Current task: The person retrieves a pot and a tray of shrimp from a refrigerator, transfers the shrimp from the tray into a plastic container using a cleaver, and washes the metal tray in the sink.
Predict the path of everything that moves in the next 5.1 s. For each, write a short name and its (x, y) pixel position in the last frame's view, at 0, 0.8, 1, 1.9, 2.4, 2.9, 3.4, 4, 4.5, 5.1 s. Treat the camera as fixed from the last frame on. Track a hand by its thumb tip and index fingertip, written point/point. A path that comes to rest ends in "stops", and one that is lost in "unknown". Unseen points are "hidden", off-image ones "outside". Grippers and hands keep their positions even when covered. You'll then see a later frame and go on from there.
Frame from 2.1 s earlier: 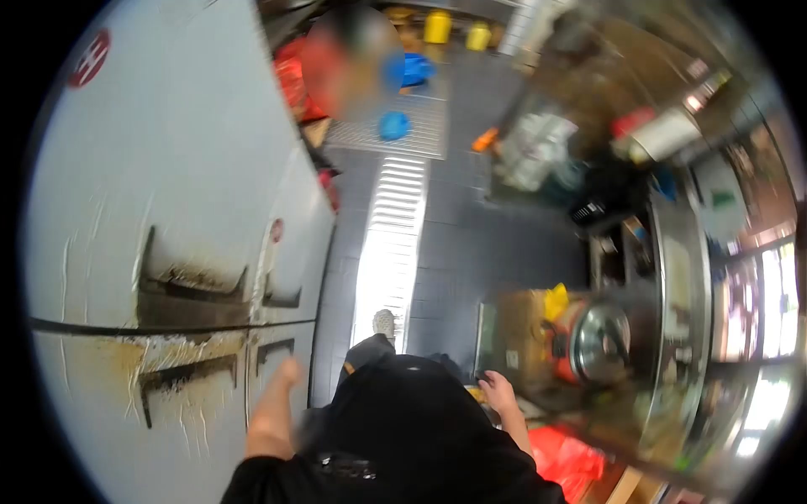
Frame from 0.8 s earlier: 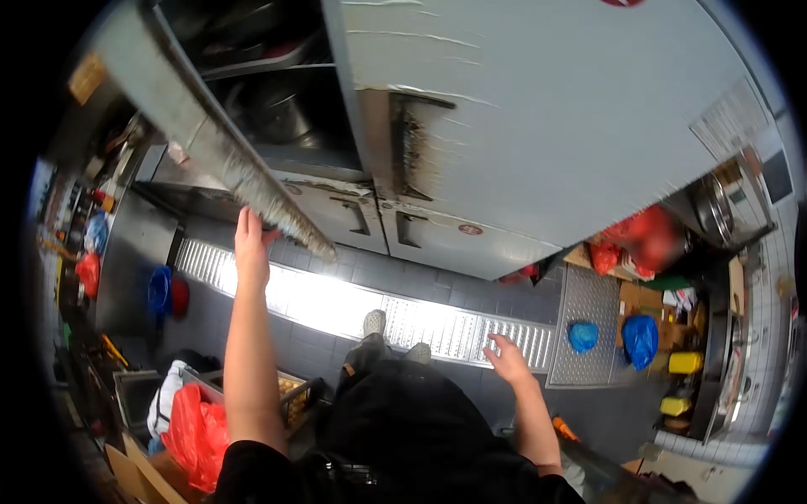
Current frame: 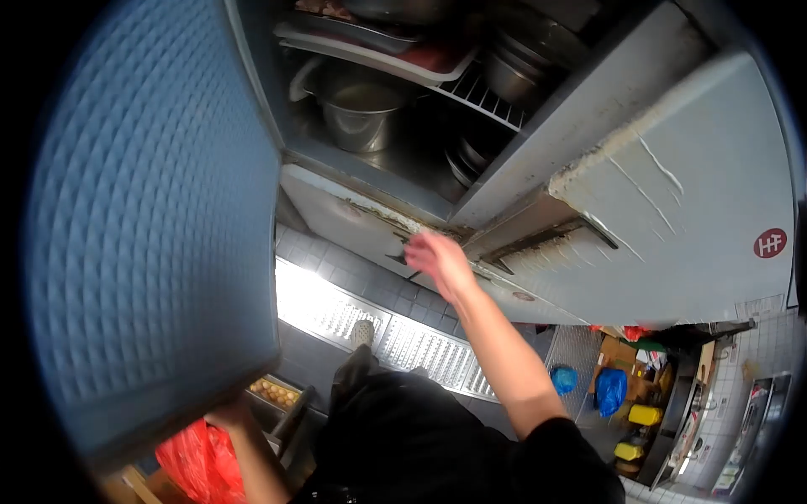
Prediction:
grey upper-left refrigerator door: (158, 239) (164, 162) (170, 168) (496, 253) (546, 171) stops
two-handled metal pot of white liquid: (361, 113) (351, 106) (360, 118) (577, 383) (627, 420) (654, 398) (652, 373) (642, 359) (645, 343) (640, 275)
left hand: (202, 390)/(197, 369) (210, 323)/(188, 324) (212, 330)/(192, 329) (588, 407)/(574, 389) (672, 369)/(663, 366) (698, 343)/(692, 342) (691, 313)/(689, 310) (673, 264)/(675, 255) stops
right hand: (426, 231)/(415, 235) (363, 86)/(363, 87) (369, 114)/(368, 116) (634, 425)/(628, 428) (653, 438)/(649, 439) (680, 405)/(678, 405) (681, 381)/(679, 383) (670, 358)/(669, 359) (676, 344)/(676, 345) (676, 299)/(673, 301)

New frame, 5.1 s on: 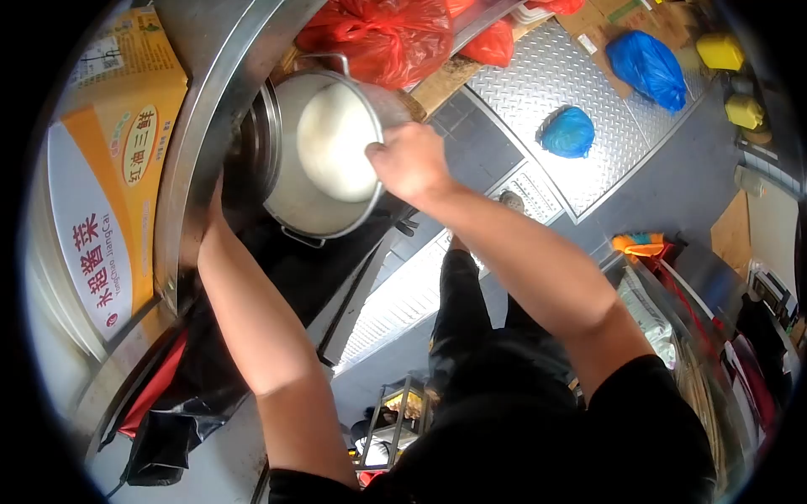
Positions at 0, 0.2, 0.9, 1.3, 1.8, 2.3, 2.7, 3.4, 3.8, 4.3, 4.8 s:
grey upper-left refrigerator door: outside outside outside outside outside outside outside outside outside (268, 503) (273, 488)
two-handled metal pot of white liquid: (322, 154) (289, 151) (342, 145) (342, 145) (342, 145) hidden hidden hidden hidden hidden hidden
round steel pot lid: (256, 145) (258, 159) (296, 141) (301, 169) (301, 169) hidden hidden hidden hidden hidden hidden
left hand: (209, 150)/(203, 139) (210, 155)/(206, 145) (227, 229)/(165, 183) outside outside outside outside outside outside outside outside/(313, 502)
right hand: (371, 148)/(384, 155) (318, 135)/(335, 142) (642, 178)/(564, 116) unknown

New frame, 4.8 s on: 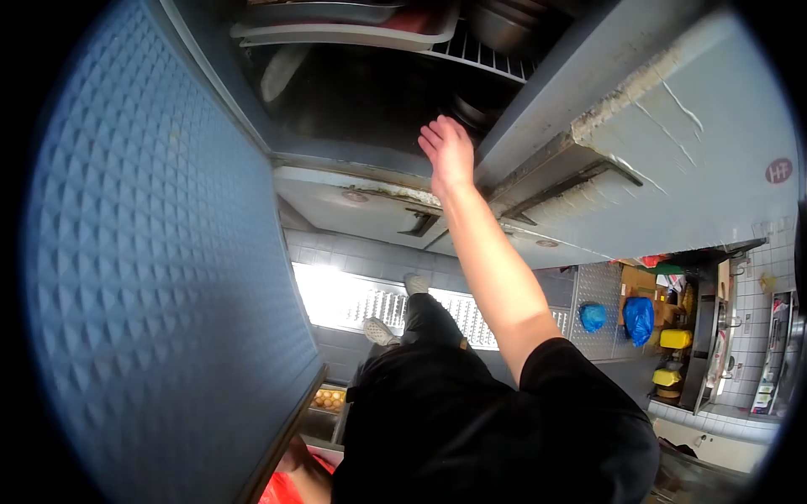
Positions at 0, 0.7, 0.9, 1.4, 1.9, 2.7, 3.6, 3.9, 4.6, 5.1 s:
grey upper-left refrigerator door: (158, 271) (195, 219) (190, 213) (154, 215) (129, 258) (349, 82) (466, 44) stops
grey upper-right refrigerator door: (668, 170) (668, 170) (668, 170) (668, 170) (692, 164) (712, 355) (714, 347) stops
round plastic tub with yellow contents: hidden hidden hidden hidden hidden (585, 122) (585, 122) (601, 124) (728, 208) (788, 172)
left hand: (258, 429)/(255, 419) (273, 357)/(270, 353) (274, 351)/(271, 346) (261, 380)/(259, 366) (274, 476)/(267, 442) (562, 391)/(533, 360) (680, 175)/(681, 149) (686, 169)/(681, 156) (776, 270)/(778, 259) unknown
right hand: (443, 118)/(442, 118) (480, 42)/(474, 39) (490, 29)/(484, 26) (500, 178)/(503, 177) (584, 206)/(592, 204) (589, 431)/(603, 407) (625, 391)/(634, 398) (632, 381)/(638, 389) (640, 402)/(648, 405) (638, 410)/(645, 410)

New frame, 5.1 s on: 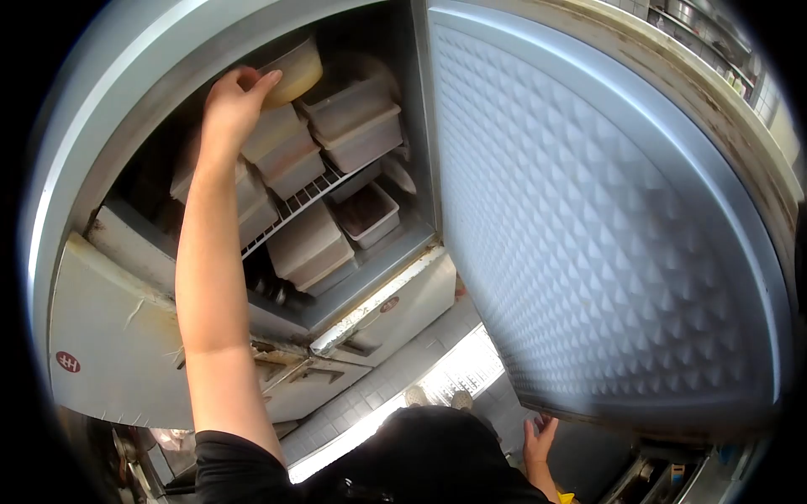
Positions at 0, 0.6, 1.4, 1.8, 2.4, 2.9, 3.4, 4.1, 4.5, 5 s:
grey upper-right refrigerator door: (605, 227) (601, 218) (549, 275) (549, 275) (549, 275) (549, 275) (549, 275) (603, 235) (520, 164) (503, 160)
round plastic tub with yellow contents: (288, 73) (256, 99) stops
metal tray of shrimp: hidden hidden hidden hidden (346, 211) (323, 241) (314, 261) (345, 355) (338, 337) (350, 379)
left hand: (278, 74)/(256, 82) (234, 117)/(211, 107) (283, 219)/(289, 210) (299, 199)/(306, 192) (288, 230)/(293, 224) (272, 256)/(275, 254) (280, 290)/(279, 279) (294, 404)/(293, 378) (302, 405)/(300, 379) (323, 430)/(318, 408)
right hand: (527, 424)/(550, 408) (501, 421)/(521, 412) (386, 247)/(390, 246) (376, 217)/(379, 218) (392, 198)/(389, 207) (358, 229)/(358, 231) (333, 292)/(338, 276) (491, 432)/(515, 424) (476, 361)/(488, 345) (460, 333)/(460, 322)

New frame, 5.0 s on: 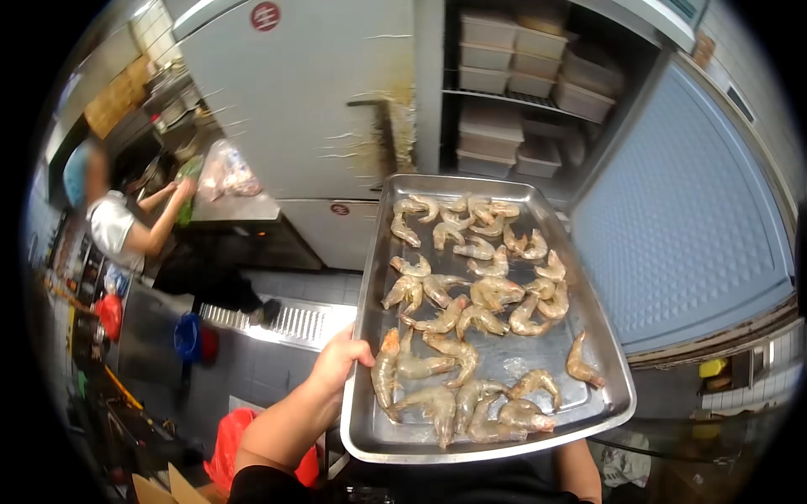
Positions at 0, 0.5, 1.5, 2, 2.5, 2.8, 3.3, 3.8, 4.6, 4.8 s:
grey upper-right refrigerator door: (675, 227) (627, 203) (576, 77) (576, 77) (576, 77) (576, 77) (576, 77) hidden hidden hidden
metal tray of shrimp: (477, 315) (363, 321) (502, 295) (643, 315) (696, 291) (709, 304) (729, 314) (737, 293) (735, 291) (733, 302)
empty clear rectangular plastic container: hidden hidden hidden hidden hidden hidden (694, 98) (672, 93) (676, 96) (679, 97)
left hand: (372, 361)/(387, 331) (291, 365)/(298, 343) (423, 291)/(432, 290) (594, 278)/(599, 274) (673, 241)/(672, 246) (695, 177)/(693, 170) (699, 109)/(694, 97) (682, 90)/(674, 81) (684, 91)/(677, 83) (690, 96)/(683, 88)
right hand: (574, 369)/(576, 359) (518, 351)/(522, 334) (582, 319)/(560, 315) (660, 385)/(649, 374) (697, 366)/(693, 358) (714, 353)/(711, 351) (732, 349)/(730, 350) (742, 319)/(740, 321) (742, 312)/(739, 316) (738, 324)/(735, 328)

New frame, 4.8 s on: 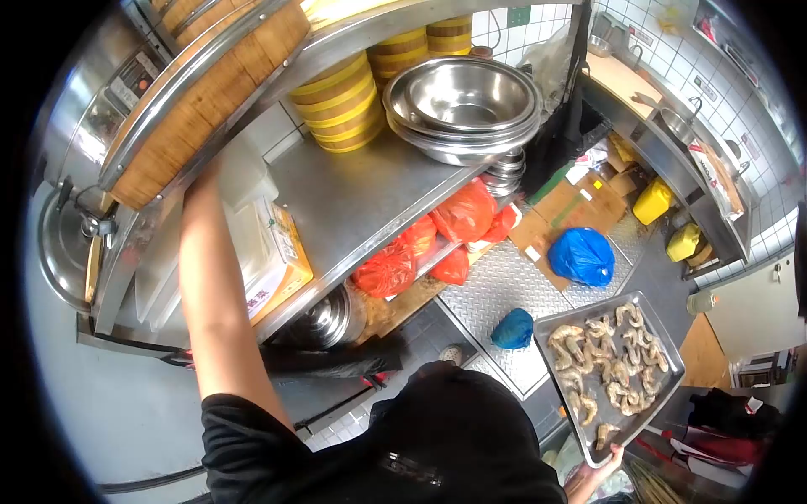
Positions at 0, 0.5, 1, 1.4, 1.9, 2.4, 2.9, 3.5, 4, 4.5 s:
metal tray of shrimp: (612, 372) (609, 351) (639, 340) (693, 299) (724, 256) (729, 187) (733, 155) (728, 153) stops
empty clear rectangular plastic container: (233, 176) (330, 130) (541, 184) (662, 172) (666, 128) (654, 85) (684, 104) (698, 96) (656, 61) (651, 63)
left hand: (248, 134)/(232, 139) (340, 161)/(317, 160) (531, 252)/(527, 239) (650, 228)/(651, 214) (659, 168)/(659, 159) (649, 115)/(648, 106) (681, 132)/(680, 125) (693, 114)/(693, 109) (654, 73)/(650, 70) (671, 89)/(668, 78)
right hand: (615, 444)/(619, 428) (620, 424)/(624, 413) (642, 413)/(641, 406) (700, 364)/(697, 362) (736, 312)/(732, 309) (746, 224)/(743, 226) (746, 192)/(743, 192) (737, 186)/(735, 185) (731, 175)/(728, 176) (730, 174)/(725, 177)

